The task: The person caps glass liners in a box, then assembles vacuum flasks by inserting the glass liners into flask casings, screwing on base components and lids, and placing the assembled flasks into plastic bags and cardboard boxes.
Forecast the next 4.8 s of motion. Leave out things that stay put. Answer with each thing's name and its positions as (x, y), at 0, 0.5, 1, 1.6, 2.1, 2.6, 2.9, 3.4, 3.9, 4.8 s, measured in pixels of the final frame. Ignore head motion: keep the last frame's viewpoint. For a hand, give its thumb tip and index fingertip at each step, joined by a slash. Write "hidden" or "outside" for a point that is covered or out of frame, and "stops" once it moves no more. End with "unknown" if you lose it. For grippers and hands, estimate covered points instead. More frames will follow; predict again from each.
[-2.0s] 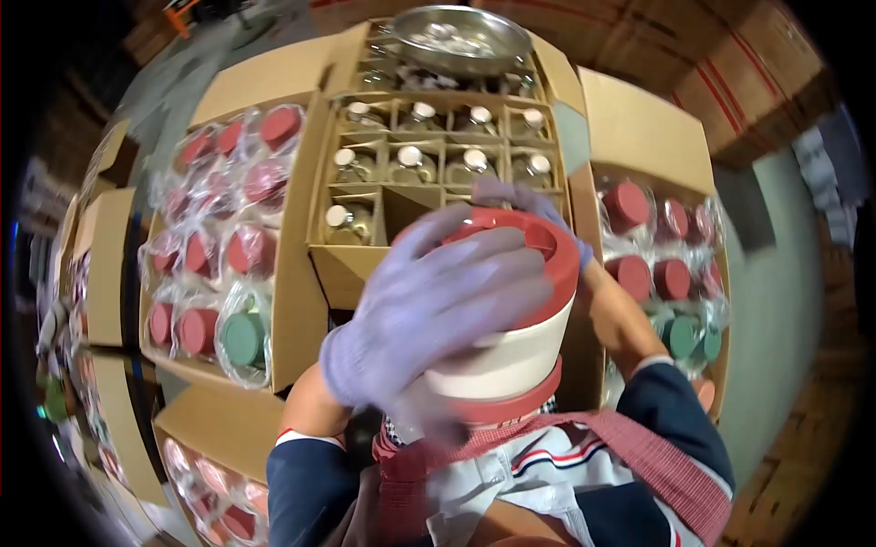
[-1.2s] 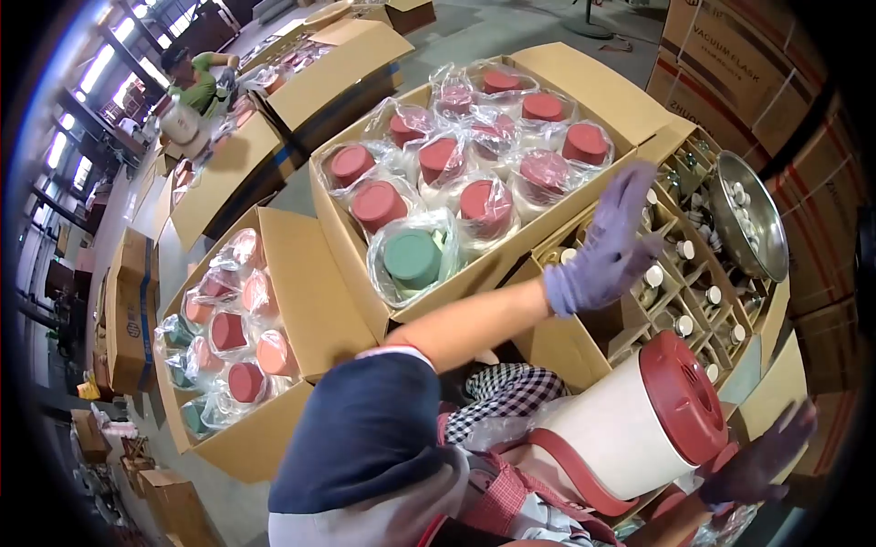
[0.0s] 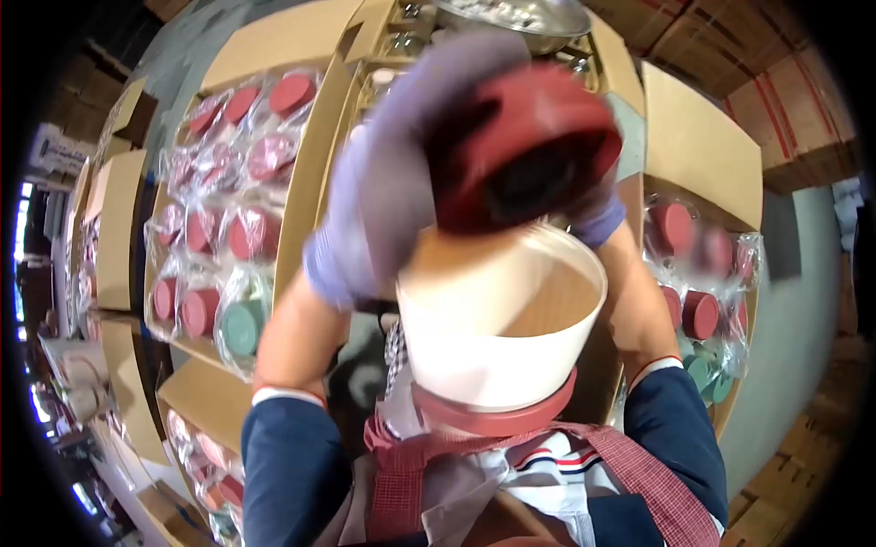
cream flask casing with red handle: (495, 349) (495, 349) (454, 491) (464, 426) (464, 426) (469, 472) (470, 489) (449, 506) (449, 501) (464, 492)
red screw-on flask base: (523, 148) (516, 198) (516, 202) (516, 207) (667, 173) (481, 398) (467, 389) (454, 416) (477, 417) (521, 417)
silvery glass liner: hidden (361, 202) (393, 537) (499, 393) (465, 409) hidden hidden hidden hidden hidden
left hand: (403, 100)/(458, 48) (373, 189)/(364, 152) outside/(51, 277) (468, 403)/(508, 333) (449, 227)/(483, 100) (424, 472)/(459, 392) (302, 444)/(357, 273) (349, 404)/(385, 321) (373, 450)/(399, 403) (468, 520)/(484, 481)
right hand: (601, 124)/(552, 105) (571, 170)/(566, 166) (568, 399)/(517, 276) (504, 204)/(510, 176) (687, 179)/(671, 98) (603, 263)/(497, 290) (698, 303)/(558, 277) (638, 389)/(515, 325) (690, 311)/(500, 297) (625, 285)/(518, 289)

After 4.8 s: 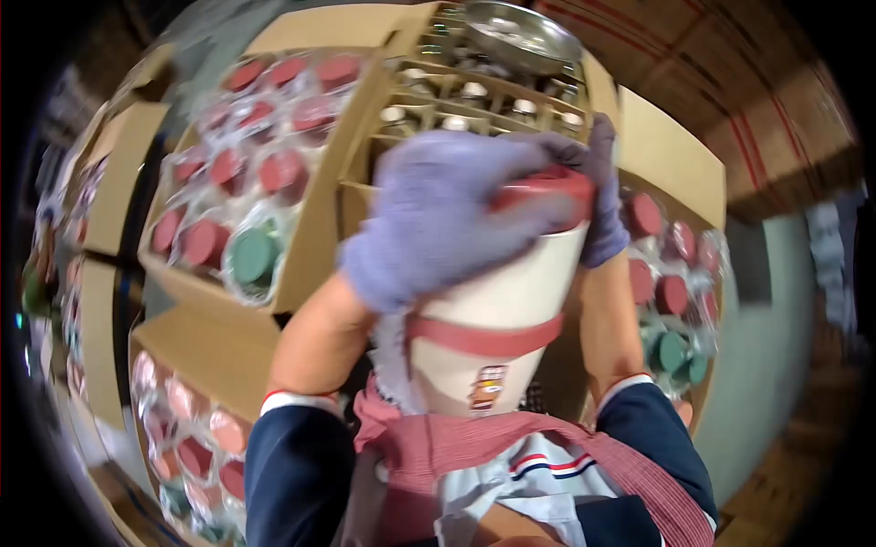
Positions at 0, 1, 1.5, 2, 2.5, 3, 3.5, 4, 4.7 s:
cream flask casing with red handle: (490, 315) (492, 329) (523, 396) (497, 326) (440, 287) (590, 454) (685, 518) (653, 476) (653, 476)
red screw-on flask base: (541, 198) (536, 224) (617, 314) (514, 212) (447, 158) hidden hidden hidden hidden
clear plastic bag: (391, 358) (391, 358) (350, 199) (510, 93) (434, 273) (589, 441) (677, 538) (657, 480) (657, 480)
left hand: (525, 207)/(532, 177) (484, 226)/(496, 161) (261, 70)/(304, 54) (364, 183)/(383, 179) (402, 434)/(411, 426) (577, 533)/(598, 537) (550, 412)/(563, 399) (548, 385)/(552, 376) (535, 385)/(541, 376)
right hand: (591, 134)/(528, 150) (625, 136)/(539, 173) (679, 309)/(637, 264) (591, 137)/(567, 125) (499, 361)/(486, 342) (507, 459)/(508, 437) (643, 546)/(650, 544) (640, 505)/(649, 508) (627, 533)/(642, 523)

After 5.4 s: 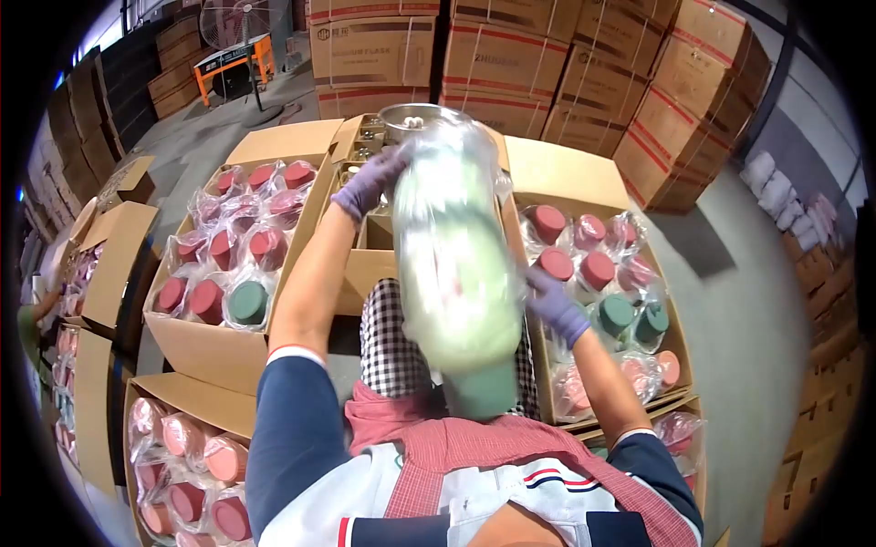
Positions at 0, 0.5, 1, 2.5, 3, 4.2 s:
green flask casing: (458, 273) (434, 280) (432, 281) (442, 237) (441, 231) (426, 283)
green screw-on flask base: (445, 148) (420, 185) (418, 201) (420, 155) (428, 156) hidden
silvery glass liner: (347, 203) (347, 203) (347, 203) (347, 203) (347, 203) (410, 149)
clear plastic bag: (456, 246) (324, 130) (370, 351) stops
left hand: (412, 158)/(425, 158) (319, 111)/(323, 111) (378, 226)/(381, 210) (409, 159)/(406, 124) (380, 133)/(387, 134) (400, 114)/(400, 102)
right hand: (523, 271)/(520, 248) (434, 153)/(424, 154) (439, 185)/(432, 189) (455, 136)/(429, 166) (440, 156)/(438, 151) (463, 181)/(446, 180)

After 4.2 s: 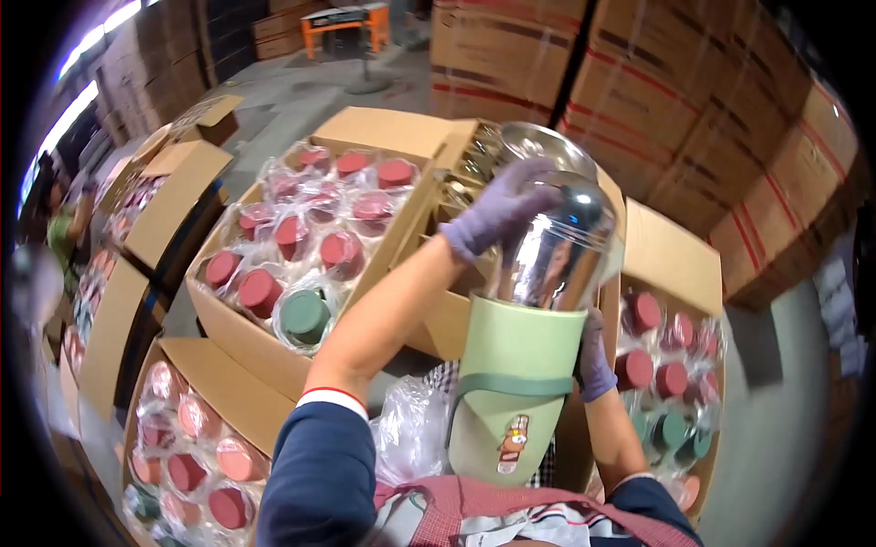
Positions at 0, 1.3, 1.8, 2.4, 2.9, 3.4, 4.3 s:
green flask casing: (512, 390) (552, 278) (548, 335) (537, 354) (539, 350) (537, 352) (551, 392)
green screw-on flask base: hidden (539, 226) (542, 289) (532, 297) (550, 297) (546, 286) (602, 309)
left hand: (560, 203)/(557, 168) (535, 225)/(542, 197) (530, 294)/(549, 271) (508, 239)/(535, 261) (537, 281)/(548, 265) (503, 271)/(507, 260) (448, 361)/(440, 329)
right hand: (598, 298)/(575, 279) (617, 222)/(578, 228) (612, 255)/(572, 259) (593, 286)/(575, 285) (614, 278)/(576, 276) (620, 267)/(569, 261) (665, 288)/(609, 292)

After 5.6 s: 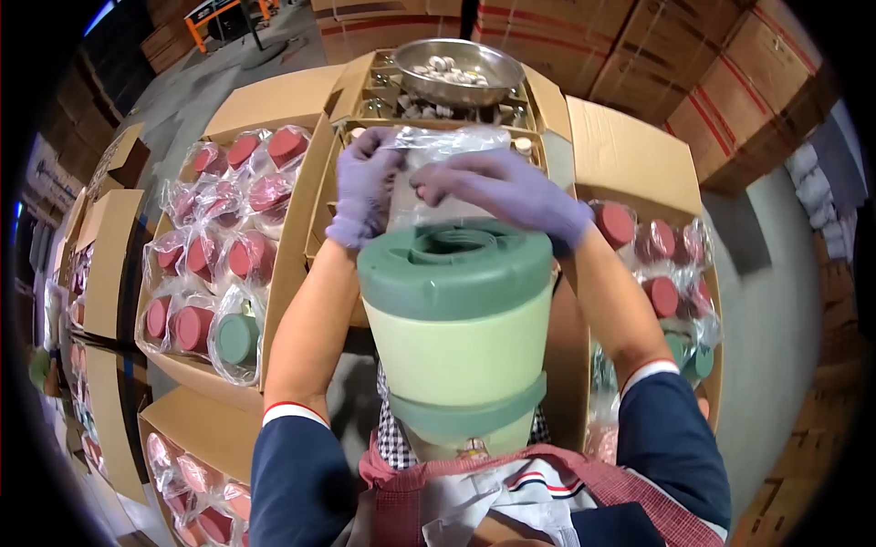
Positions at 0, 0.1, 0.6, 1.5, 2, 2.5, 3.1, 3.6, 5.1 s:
green flask casing: (463, 369) (463, 369) (427, 375) (378, 330) (408, 279) (297, 239) (195, 330) stops
green screw-on flask base: (456, 264) (456, 264) (411, 241) hidden hidden hidden hidden hidden hidden
clear plastic bag: (445, 167) (462, 178) (433, 337) (416, 331) (428, 273) (299, 236) (193, 335) stops
cream flask casing with red handle: (194, 330) (194, 330) (194, 330) (194, 330) (209, 331) (113, 311) (105, 324) (336, 355) (471, 361)
red screw-on flask base: hidden hidden hidden hidden hidden (149, 266) (111, 272) hidden (452, 291)
clear plastic bag: (194, 335) (194, 335) (194, 335) (194, 335) (216, 335) (118, 312) (111, 334) (352, 334) (390, 400)
left hand: (398, 149)/(396, 141) (355, 207)/(362, 198) (426, 505)/(432, 492) (305, 530)/(285, 509) (245, 306)/(241, 301) (77, 276)/(72, 275) (69, 322)/(66, 318) (153, 427)/(156, 385) (406, 269)/(418, 208)
right hand: (480, 152)/(459, 146) (503, 169)/(497, 167) (481, 396)/(468, 375) (416, 409)/(419, 384) (480, 303)/(494, 288) (325, 264)/(340, 246) (214, 296)/(214, 278) (625, 363)/(681, 247) (552, 254)/(476, 266)

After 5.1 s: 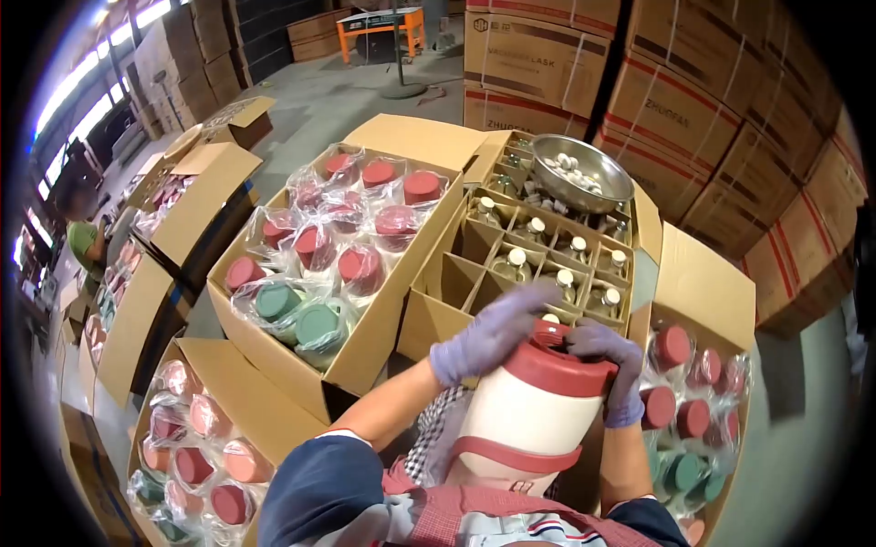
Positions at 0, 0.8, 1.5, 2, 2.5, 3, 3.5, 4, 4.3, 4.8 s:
cream flask casing with red handle: (524, 431) (533, 420) (498, 439) (510, 451) (510, 451) (517, 437) stops
red screw-on flask base: (558, 361) (575, 298) (567, 276) (601, 257) (597, 292) (598, 303) (599, 314) (606, 252) (651, 292) (554, 340)
silvery glass liner: (512, 267) (512, 267) (512, 267) (512, 267) (586, 234) (571, 355) (549, 388) (533, 384) stops
left hand: (537, 334)/(553, 294) (541, 298)/(573, 251) (542, 255)/(545, 250) (546, 240)/(542, 232) (597, 228)/(617, 197) (570, 357)/(592, 286) (542, 408)/(591, 376) (637, 293)/(636, 250) (622, 388)/(675, 358) (510, 363)/(536, 316)
right hand: (636, 353)/(576, 350) (651, 266)/(592, 268) (600, 273)/(581, 256) (614, 259)/(615, 245) (603, 273)/(584, 268) (634, 375)/(596, 336) (608, 307)/(593, 296) (634, 250)/(637, 222) (640, 302)/(640, 240) (652, 307)/(591, 304)

